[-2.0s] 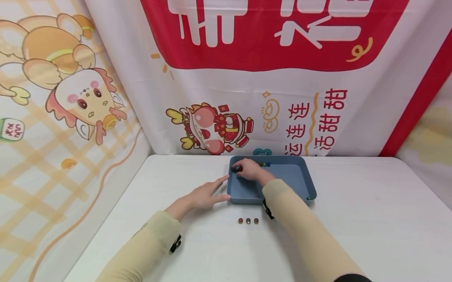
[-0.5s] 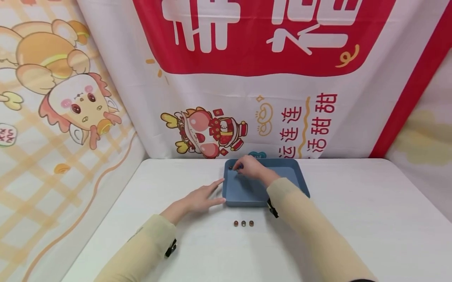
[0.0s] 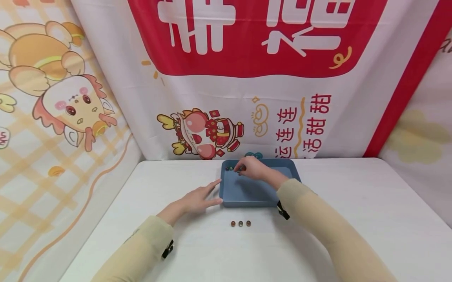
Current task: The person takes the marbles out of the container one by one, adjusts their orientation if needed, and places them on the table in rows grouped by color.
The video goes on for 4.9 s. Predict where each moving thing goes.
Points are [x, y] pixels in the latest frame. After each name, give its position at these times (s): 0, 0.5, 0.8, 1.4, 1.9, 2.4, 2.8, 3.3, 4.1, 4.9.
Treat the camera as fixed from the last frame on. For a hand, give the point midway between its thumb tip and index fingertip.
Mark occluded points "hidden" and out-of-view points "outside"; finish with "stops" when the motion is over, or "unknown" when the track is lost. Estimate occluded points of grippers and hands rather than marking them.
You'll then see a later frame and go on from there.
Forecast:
amber glass marble: [239, 174] [244, 179] [245, 179] [253, 189] [259, 205] [256, 217] [256, 222] stops
right hand: [233, 173] [237, 179] [239, 180] [248, 191] [254, 208] [252, 217] [252, 222] [252, 222] [252, 217] [248, 175]

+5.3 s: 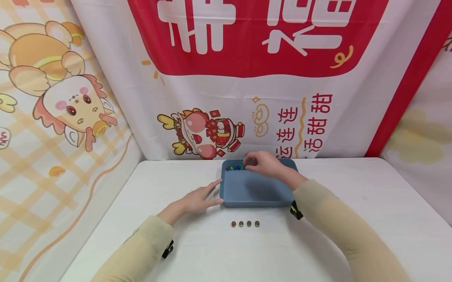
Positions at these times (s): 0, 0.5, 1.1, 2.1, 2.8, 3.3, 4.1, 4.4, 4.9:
red glass marble: [227, 168] [227, 168] hidden hidden [228, 174] [227, 176] [229, 177] [235, 172] [240, 170]
right hand: [242, 167] [236, 160] [227, 165] [224, 171] [225, 175] [222, 181] [226, 179] [232, 174] [236, 172]

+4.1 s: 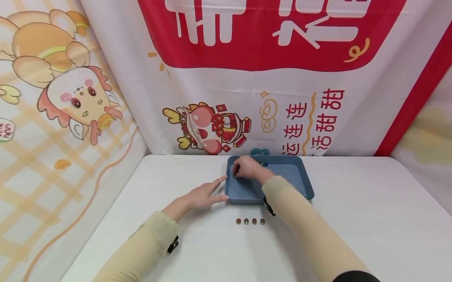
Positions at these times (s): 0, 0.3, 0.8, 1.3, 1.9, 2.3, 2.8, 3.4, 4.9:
red glass marble: [235, 174] [241, 169] [247, 167] [257, 171] [272, 185] [278, 196] [276, 213] [272, 220] [269, 222]
right hand: [232, 175] [238, 171] [242, 169] [252, 172] [268, 188] [273, 199] [272, 216] [268, 222] [270, 195]

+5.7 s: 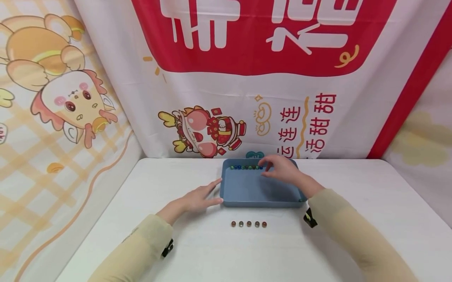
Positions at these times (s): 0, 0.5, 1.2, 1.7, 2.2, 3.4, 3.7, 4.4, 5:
orange glass marble: hidden hidden hidden [255, 170] [254, 174] [267, 184] [274, 193] [278, 214] [271, 224]
right hand: [256, 170] [255, 168] [248, 170] [250, 172] [252, 175] [262, 187] [268, 196] [272, 216] [267, 224]

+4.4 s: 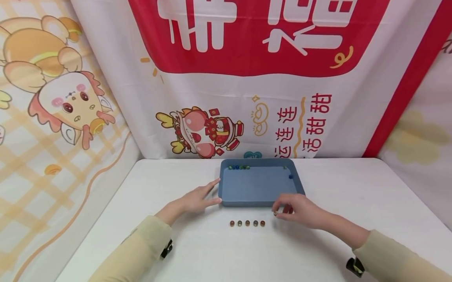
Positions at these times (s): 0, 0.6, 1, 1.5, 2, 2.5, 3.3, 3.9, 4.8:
orange glass marble: [275, 213] [269, 223] stops
right hand: [270, 215] [265, 223] [266, 223] [266, 223] [267, 217] [264, 187] [245, 169] [239, 172] [240, 173]

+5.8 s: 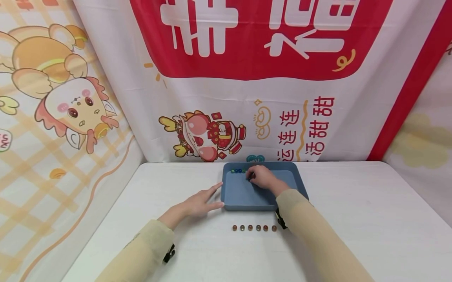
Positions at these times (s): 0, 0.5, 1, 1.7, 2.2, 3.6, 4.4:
clear swirled glass marble: [249, 179] [251, 177] [258, 175] [275, 186] [289, 207] [283, 228] [283, 229]
right hand: [245, 179] [248, 177] [254, 175] [271, 187] [285, 208] [279, 229] [281, 223]

